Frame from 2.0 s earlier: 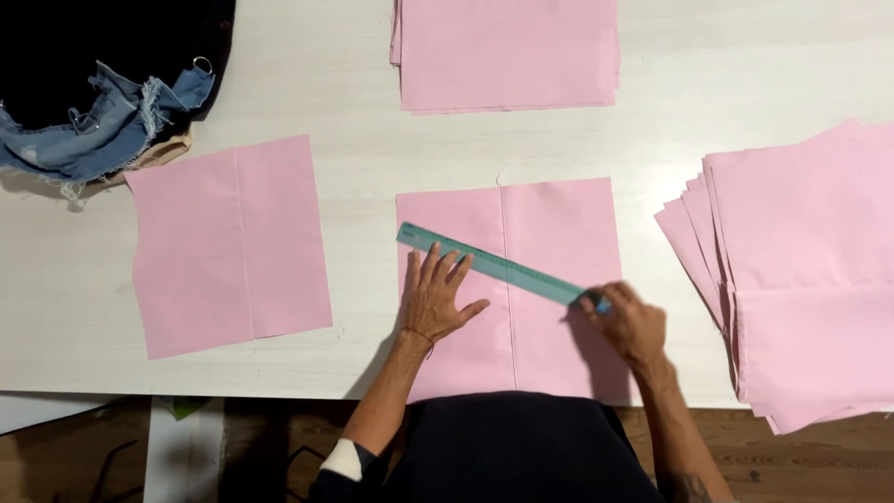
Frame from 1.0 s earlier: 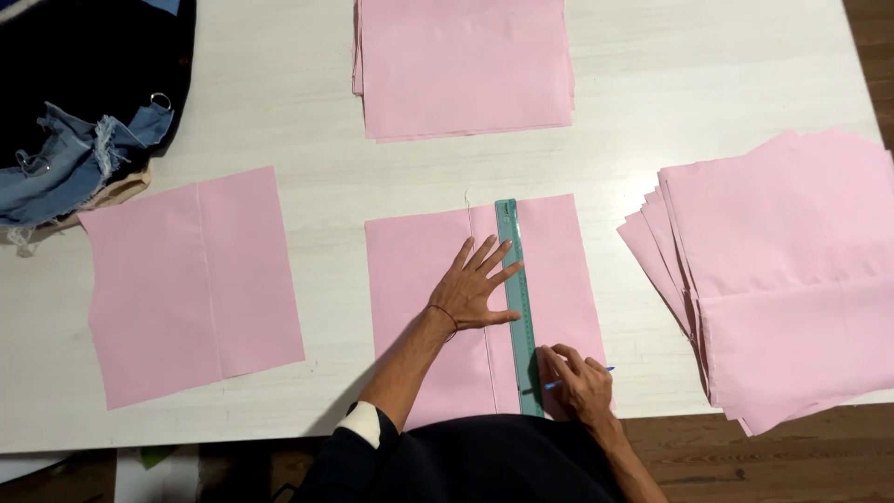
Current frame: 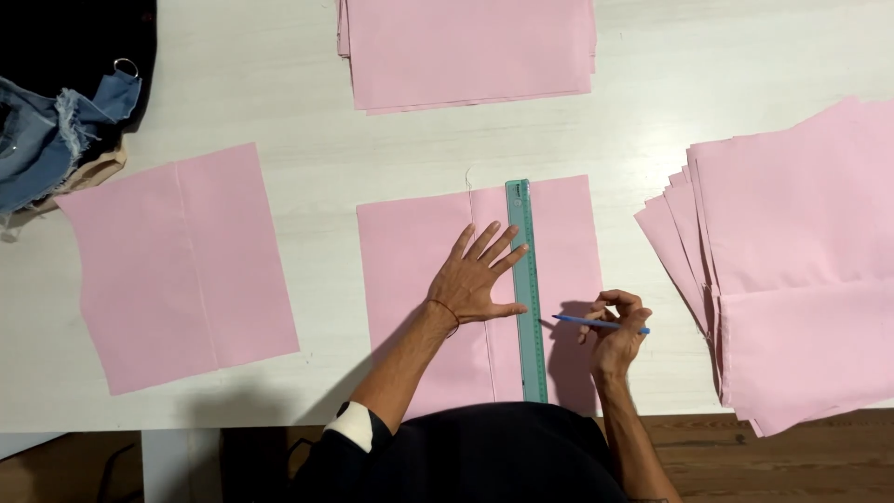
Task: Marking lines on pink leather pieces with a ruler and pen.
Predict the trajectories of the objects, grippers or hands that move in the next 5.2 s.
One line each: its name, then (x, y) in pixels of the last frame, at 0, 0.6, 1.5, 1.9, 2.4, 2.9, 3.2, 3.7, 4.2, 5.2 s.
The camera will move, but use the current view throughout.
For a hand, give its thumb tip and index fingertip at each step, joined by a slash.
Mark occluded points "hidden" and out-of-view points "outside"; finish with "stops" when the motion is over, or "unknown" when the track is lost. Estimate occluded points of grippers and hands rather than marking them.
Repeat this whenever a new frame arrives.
green plastic ruler: (527, 293) (532, 292) (533, 287) (534, 288) (534, 290) (461, 307) (412, 321) (405, 311) (408, 302) (410, 301)
blue ballpoint pen: (601, 324) (586, 296) (565, 304) (564, 304) (566, 305) (587, 300) (589, 297) (593, 292) (450, 310) (444, 313)
left hand: (528, 314)/(525, 246) (529, 313)/(529, 247) (530, 312)/(531, 244) (530, 312)/(530, 245) (532, 312)/(531, 244) (455, 320)/(447, 255) (406, 333)/(402, 269) (403, 329)/(399, 262) (408, 324)/(403, 255) (409, 324)/(405, 256)
right hand: (650, 313)/(605, 300) (574, 283)/(580, 280) (554, 288)/(568, 298) (554, 287)/(569, 298) (554, 287)/(569, 299) (575, 282)/(585, 292) (579, 278)/(589, 289) (586, 277)/(594, 288) (440, 296)/(450, 306) (434, 295)/(448, 308)

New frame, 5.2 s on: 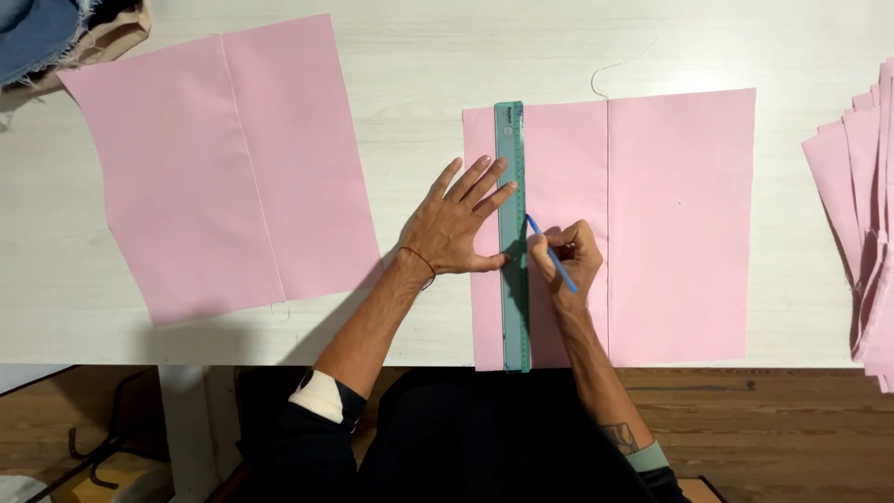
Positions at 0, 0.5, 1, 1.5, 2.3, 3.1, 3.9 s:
green plastic ruler: (513, 236) (541, 264) (566, 247) (574, 229) (590, 226) stops
blue ballpoint pen: (550, 253) (689, 299) (662, 277) (681, 262) (698, 260) (783, 251) (500, 202)
left hand: (509, 263)/(512, 182) (519, 287)/(504, 222) (561, 319)/(545, 258) (556, 326)/(541, 249) (567, 324)/(542, 244) (568, 323)/(544, 244) (574, 316)/(535, 268)
right hand: (539, 232)/(557, 247) (690, 265)/(692, 254) (645, 291)/(671, 252) (649, 275)/(683, 237) (665, 268)/(704, 234) (851, 239)/(775, 205) (489, 207)/(499, 201)

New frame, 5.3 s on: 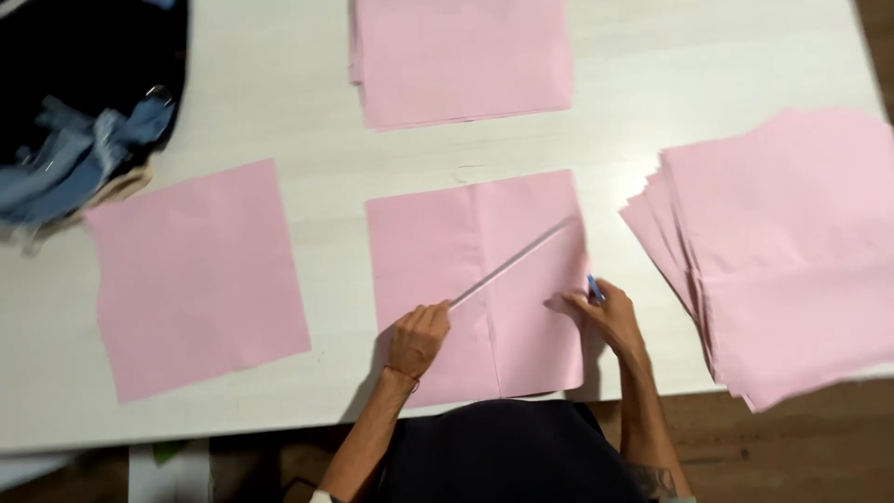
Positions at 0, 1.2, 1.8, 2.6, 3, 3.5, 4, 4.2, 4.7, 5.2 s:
green plastic ruler: (494, 272) (465, 222) (367, 206) (374, 219) (354, 232) (328, 231) (465, 257) (464, 283) (462, 277) (459, 277)
blue ballpoint pen: (595, 289) (870, 394) (523, 131) (485, 108) (492, 105) (488, 180) (532, 292) (574, 297) (573, 302) (575, 306)
pink leather piece with center seam: (483, 289) (799, 280) (763, 237) stops
pink leather piece with center crease: (465, 42) (465, 42) (465, 42) (466, 2) (470, 1) (487, 100) (466, 288) stops
left hand: (445, 315)/(443, 304) (417, 281)/(414, 271) (359, 278)/(354, 269) (357, 283)/(352, 274) (343, 301)/(338, 292) (328, 310)/(319, 300) (404, 289)/(404, 279) (420, 312)/(423, 299) (437, 314)/(419, 298) (439, 313)/(420, 296)
right hand: (568, 299)/(587, 311) (837, 375)/(873, 400) (514, 134)/(515, 117) (471, 109)/(473, 99) (474, 100)/(475, 92) (472, 189)/(479, 183) (540, 279)/(524, 266) (569, 283)/(566, 269) (576, 286)/(569, 267) (587, 292)/(568, 271)

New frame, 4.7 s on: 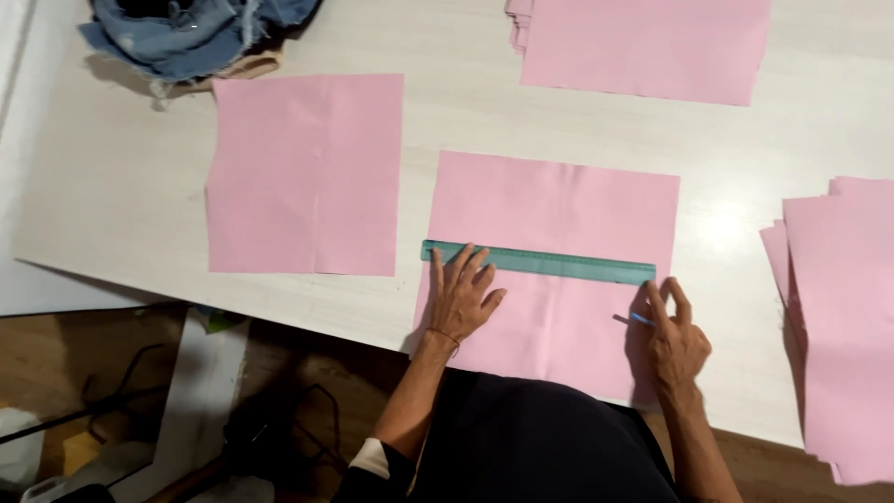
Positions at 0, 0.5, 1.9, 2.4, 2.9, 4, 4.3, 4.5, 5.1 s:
green plastic ruler: (538, 263) (534, 261) (588, 282) (599, 288) (605, 276) (614, 269) (614, 271) (612, 273) (606, 285)
blue ballpoint pen: (645, 321) (645, 326) (628, 350) (667, 338) (658, 301) (643, 300) (643, 299) (642, 300) (652, 302)
left hand: (503, 291)/(489, 271) (506, 292)/(491, 269) (584, 279)/(586, 232) (593, 292)/(612, 228) (598, 290)/(617, 223) (606, 287)/(625, 217) (606, 286)/(626, 215) (605, 286)/(625, 218) (600, 288)/(625, 225)
right hand: (655, 307)/(653, 285) (663, 316)/(651, 289) (616, 336)/(622, 323) (701, 327)/(648, 316) (650, 279)/(656, 278) (633, 278)/(643, 289) (635, 276)/(645, 288) (635, 276)/(644, 289) (648, 277)/(655, 290)

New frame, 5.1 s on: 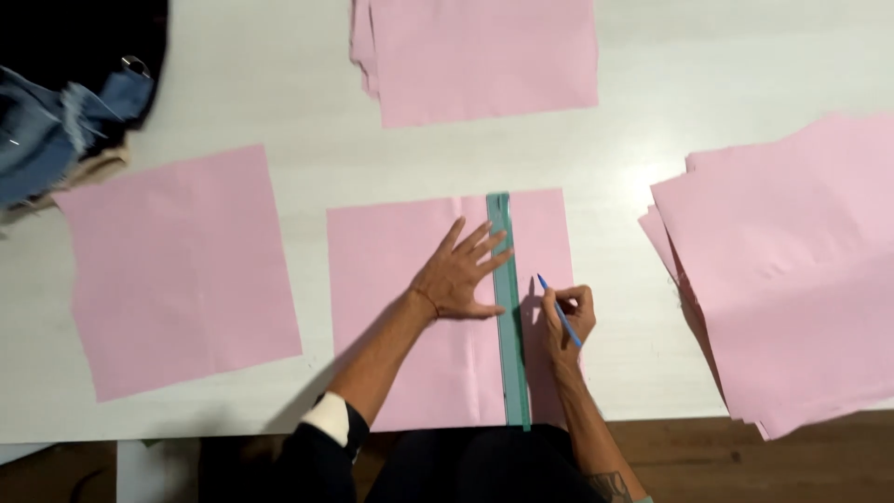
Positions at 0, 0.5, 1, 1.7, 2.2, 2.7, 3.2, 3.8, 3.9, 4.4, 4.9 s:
green plastic ruler: (508, 309) (382, 319) (363, 320) (360, 316) (359, 312) (362, 308) (362, 307) (365, 309) (366, 307) (433, 282) (445, 294)
blue ballpoint pen: (559, 310) (558, 308) (570, 297) (549, 297) (407, 312) (402, 310) (400, 309) (403, 307) (419, 298) (585, 312) (524, 330)
left hand: (504, 313)/(510, 245) (374, 325)/(372, 262) (362, 315)/(360, 256) (360, 317)/(359, 253) (361, 318)/(352, 246) (364, 316)/(355, 244) (366, 313)/(355, 241) (366, 310)/(358, 238) (368, 310)/(360, 238) (409, 277)/(382, 237) (469, 326)/(452, 285)
right hand: (549, 287)/(559, 298) (552, 291)/(553, 295) (577, 274)/(565, 279) (549, 270)/(548, 276) (393, 294)/(404, 298) (391, 291)/(402, 300) (388, 289)/(398, 297) (390, 288)/(403, 298) (401, 283)/(411, 292) (571, 281)/(556, 275) (520, 328)/(511, 311)

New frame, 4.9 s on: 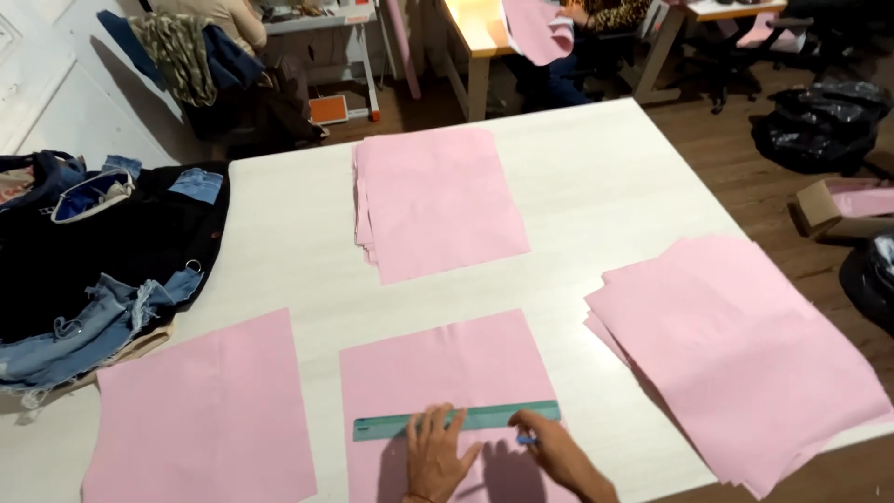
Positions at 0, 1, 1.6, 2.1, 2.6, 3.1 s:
green plastic ruler: (455, 419) (461, 407) stops
blue ballpoint pen: (528, 440) (508, 452) (521, 428) stops
left hand: (480, 446)/(460, 411) (467, 464)/(471, 398) (468, 441)/(483, 410) (476, 430)/(485, 407) stops
right hand: (524, 439)/(514, 424) (512, 453)/(507, 442) (531, 451)/(525, 410) (532, 453)/(525, 408) (533, 452)/(523, 388) (535, 451)/(520, 384)

